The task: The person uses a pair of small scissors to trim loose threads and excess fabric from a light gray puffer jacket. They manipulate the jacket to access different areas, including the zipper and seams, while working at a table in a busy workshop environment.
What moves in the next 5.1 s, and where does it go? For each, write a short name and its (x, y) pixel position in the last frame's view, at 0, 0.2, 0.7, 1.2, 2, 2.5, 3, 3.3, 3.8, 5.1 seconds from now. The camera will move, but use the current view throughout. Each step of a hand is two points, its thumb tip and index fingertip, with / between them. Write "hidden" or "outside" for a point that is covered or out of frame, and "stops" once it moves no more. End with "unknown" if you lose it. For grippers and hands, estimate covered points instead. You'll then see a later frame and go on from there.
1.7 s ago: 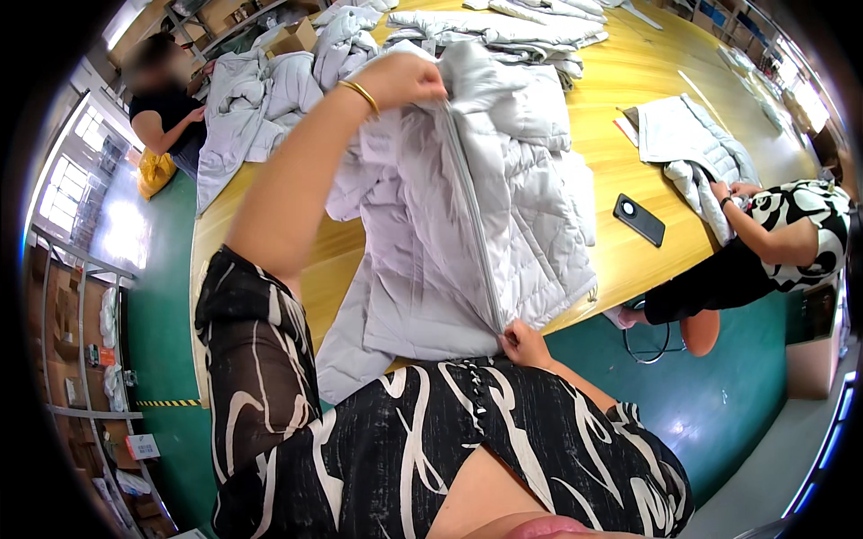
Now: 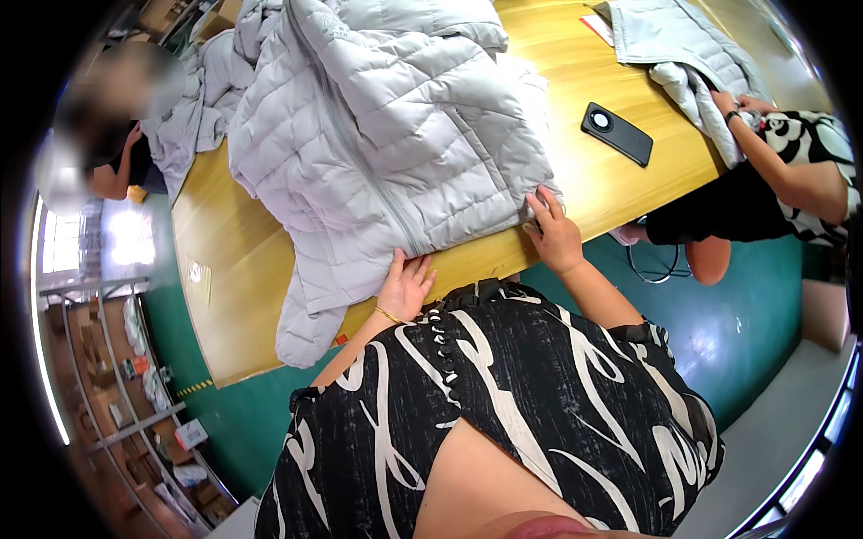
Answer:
light gray puffer jacket: (384, 141) (387, 151) (367, 113) (396, 90) (394, 136) (401, 127) (387, 117) (361, 123) (349, 117) (364, 113)
small black thread snips: hidden hidden hidden (632, 144) (541, 91) (518, 132) (543, 97) (532, 135) (518, 163) (506, 45)
left hand: (398, 250)/(418, 250) (397, 261)/(418, 259) (170, 258)/(210, 143) (519, 111)/(529, 80) (414, 60)/(419, 70) (445, 80)/(443, 92) (446, 169)/(445, 161) (459, 129)/(462, 118) (469, 101)/(485, 97) (353, 101)/(404, 85)
right hand: (535, 229)/(530, 200) (538, 223)/(530, 199) (567, 200)/(567, 191) (628, 96)/(580, 73) (516, 89)/(517, 102) (502, 115)/(501, 99) (510, 104)/(504, 102) (501, 143)/(498, 140) (500, 174)/(488, 153) (471, 49)/(477, 50)

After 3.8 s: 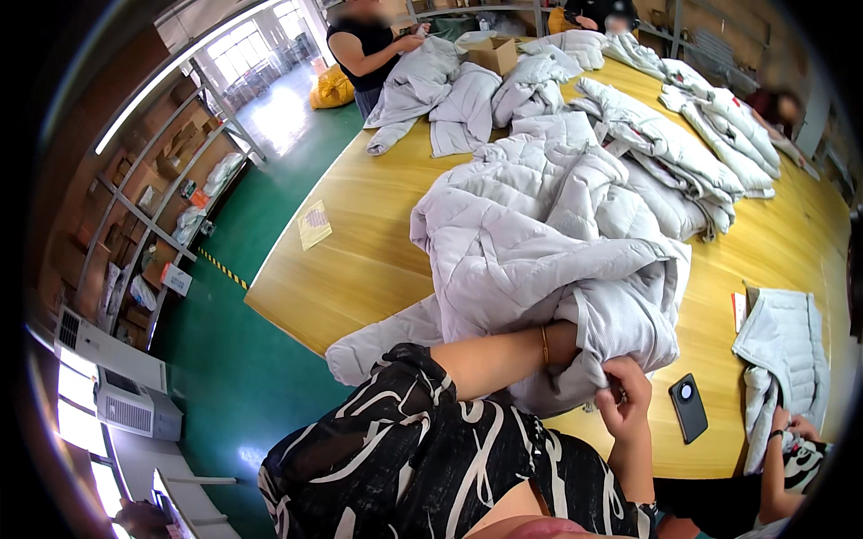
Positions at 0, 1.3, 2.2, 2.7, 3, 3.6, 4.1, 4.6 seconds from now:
light gray puffer jacket: (546, 263) (560, 273) (556, 271) (568, 276) (578, 270) (573, 293) stops
small black thread snips: (618, 391) (673, 300) (628, 344) (650, 337) (647, 342) (647, 349) (648, 341) (664, 350)
left hand: (621, 320)/(631, 322) (565, 265)/(598, 281) (587, 297)/(601, 308) (598, 324)/(595, 325) (602, 315)/(593, 317) (593, 371)/(599, 356) (591, 362)/(590, 354) (599, 344)/(609, 341)
right hand: (602, 389)/(606, 370) (651, 286)/(654, 287) (606, 327)/(619, 313) (625, 329)/(618, 336) (622, 335)/(615, 337) (621, 341)/(613, 350) (622, 339)/(615, 347) (631, 338)/(629, 340)

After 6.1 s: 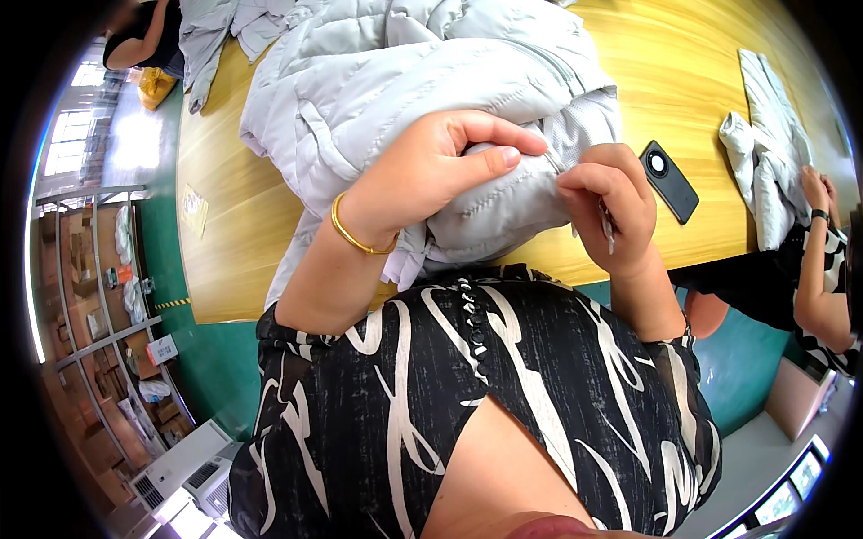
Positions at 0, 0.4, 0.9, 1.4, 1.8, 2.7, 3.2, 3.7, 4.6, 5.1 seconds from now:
light gray puffer jacket: (425, 94) (421, 96) (419, 101) (420, 103) (426, 105) (421, 107) (439, 96) (421, 95) (404, 100) (413, 136)
small black thread snips: (607, 225) (583, 225) (598, 249) (582, 247) (589, 235) (610, 218) (604, 168) (600, 148) (590, 137) (624, 129)
left hand: (517, 159)/(540, 149) (519, 162)/(541, 154) (518, 161)/(540, 154) (522, 164)/(544, 158) (523, 165)/(544, 158) (523, 166)/(545, 157) (529, 175)/(538, 148) (520, 150)/(516, 143) (485, 114)/(502, 93) (403, 221)/(367, 184)
right hand: (562, 184)/(567, 174) (546, 194)/(539, 170) (549, 210)/(552, 190) (549, 209)/(548, 190) (551, 198)/(553, 175) (566, 184)/(567, 179) (552, 168)/(546, 164) (546, 149)/(540, 150) (544, 140)/(539, 141) (575, 122)/(568, 121)

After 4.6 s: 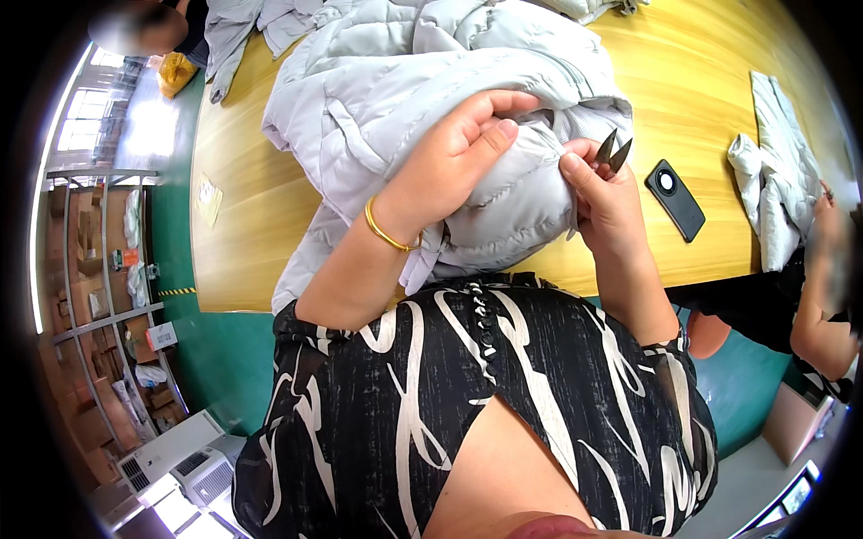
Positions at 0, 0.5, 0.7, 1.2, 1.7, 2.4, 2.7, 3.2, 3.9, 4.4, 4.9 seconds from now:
light gray puffer jacket: (438, 108) (441, 144) (452, 133) (415, 154) (372, 146) (424, 153) (438, 137) (434, 123) (447, 129) (456, 114) (449, 117)
small black thread snips: (610, 158) (643, 152) (654, 131) (690, 158) (663, 180) (684, 111) (668, 112) (635, 179) (657, 220) (623, 169) (619, 142)
left hand: (515, 128)/(530, 110) (422, 226)/(391, 186) (382, 195)/(372, 173) (263, 180)/(279, 146) (221, 191)/(232, 143) (398, 268)/(333, 231) (355, 202)/(355, 183) (510, 161)/(520, 119) (522, 194)/(530, 169) (456, 117)/(495, 122) (455, 126)/(458, 100)
right hand: (567, 157)/(562, 158) (597, 142)/(590, 141) (615, 114)/(604, 114) (647, 138)/(639, 133) (610, 154)/(609, 153) (633, 92)/(624, 85) (612, 97)/(608, 92) (583, 166)/(582, 168) (622, 212)/(614, 207) (580, 166)/(573, 164) (564, 140)/(559, 139)

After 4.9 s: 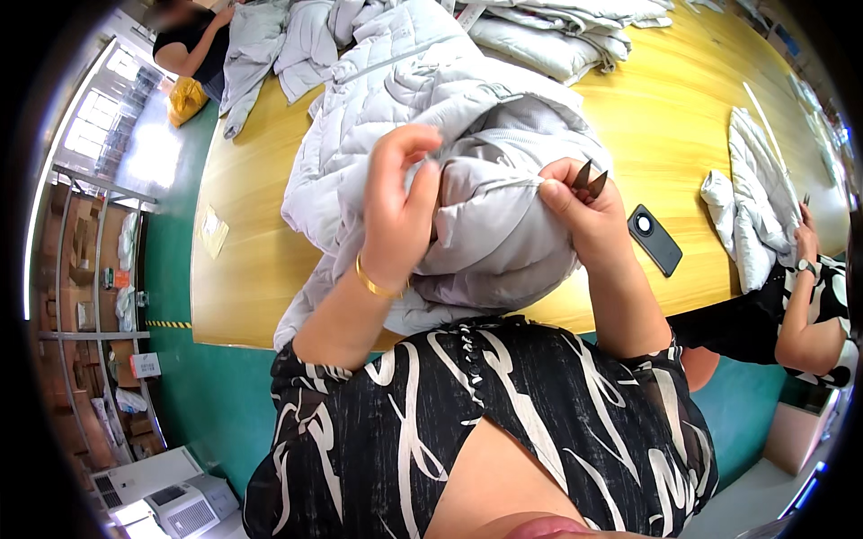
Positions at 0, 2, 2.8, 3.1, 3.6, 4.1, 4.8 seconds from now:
light gray puffer jacket: (445, 168) (433, 169) (144, 181) (111, 356) (174, 504) (172, 453) (112, 335)
small black thread snips: (587, 183) (602, 213) (583, 253) (468, 304) (253, 387) (183, 334) (150, 288)
left hand: (450, 176)/(453, 154) (469, 177)/(499, 185) unknown
right hand: (540, 185)/(536, 186) (584, 192)/(577, 195) (564, 239)/(556, 236) (430, 304)/(422, 302) (245, 391)/(245, 391) (182, 342)/(183, 343) (149, 291)/(150, 292)

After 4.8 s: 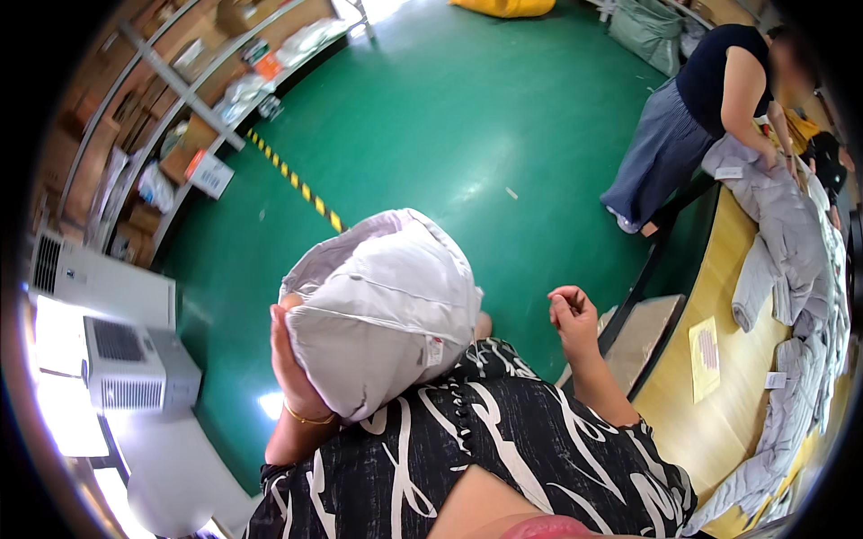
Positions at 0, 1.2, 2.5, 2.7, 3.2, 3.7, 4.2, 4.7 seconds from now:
light gray puffer jacket: (378, 310) outside (669, 0) (690, 9) (743, 33) (776, 55) (788, 86) (790, 111)
small black thread snips: (572, 307) (618, 39) (697, 23) (709, 31) (738, 42) (765, 65) (784, 71) (796, 108)
left hand: (275, 306)/(306, 323) outside outside outside (731, 18)/(735, 20) (778, 51)/(784, 54) (806, 93)/(802, 95) (808, 122)/(802, 121)
right hand: (552, 298)/(549, 298) (613, 35)/(611, 35) (695, 20)/(696, 20) (708, 30)/(709, 30) (736, 41)/(745, 44) (766, 67)/(772, 71) (789, 79)/(791, 81) (798, 111)/(797, 113)

